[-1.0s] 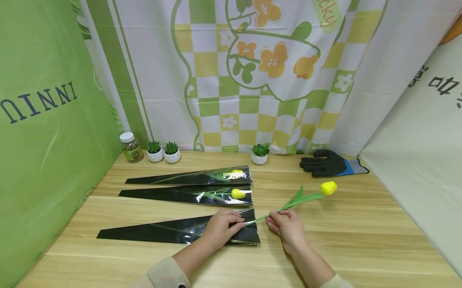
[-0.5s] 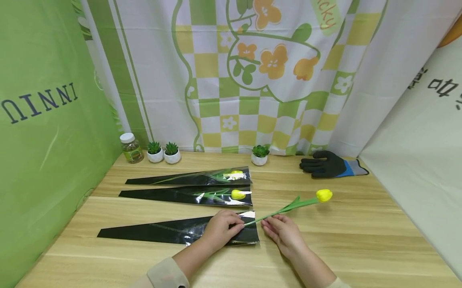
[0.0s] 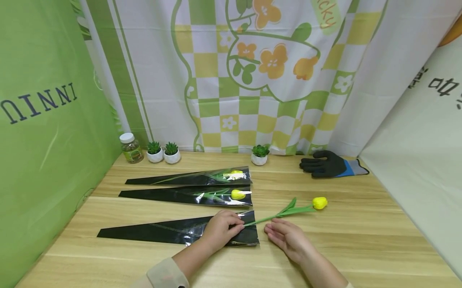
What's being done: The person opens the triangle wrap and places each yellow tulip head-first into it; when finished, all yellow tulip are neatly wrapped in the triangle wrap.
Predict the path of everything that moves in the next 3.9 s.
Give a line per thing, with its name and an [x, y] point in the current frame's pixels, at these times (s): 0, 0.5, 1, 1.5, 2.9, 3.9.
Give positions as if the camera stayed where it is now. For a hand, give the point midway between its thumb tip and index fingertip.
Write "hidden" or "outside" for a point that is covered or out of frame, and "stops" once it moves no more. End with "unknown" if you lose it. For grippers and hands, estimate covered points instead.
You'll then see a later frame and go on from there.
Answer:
yellow tulip with green stem: [288, 212] [287, 212] [286, 211] [288, 217] [262, 224] [250, 226]
right hand: [274, 220] [288, 208] [288, 209] [289, 217] [288, 213] [278, 221]

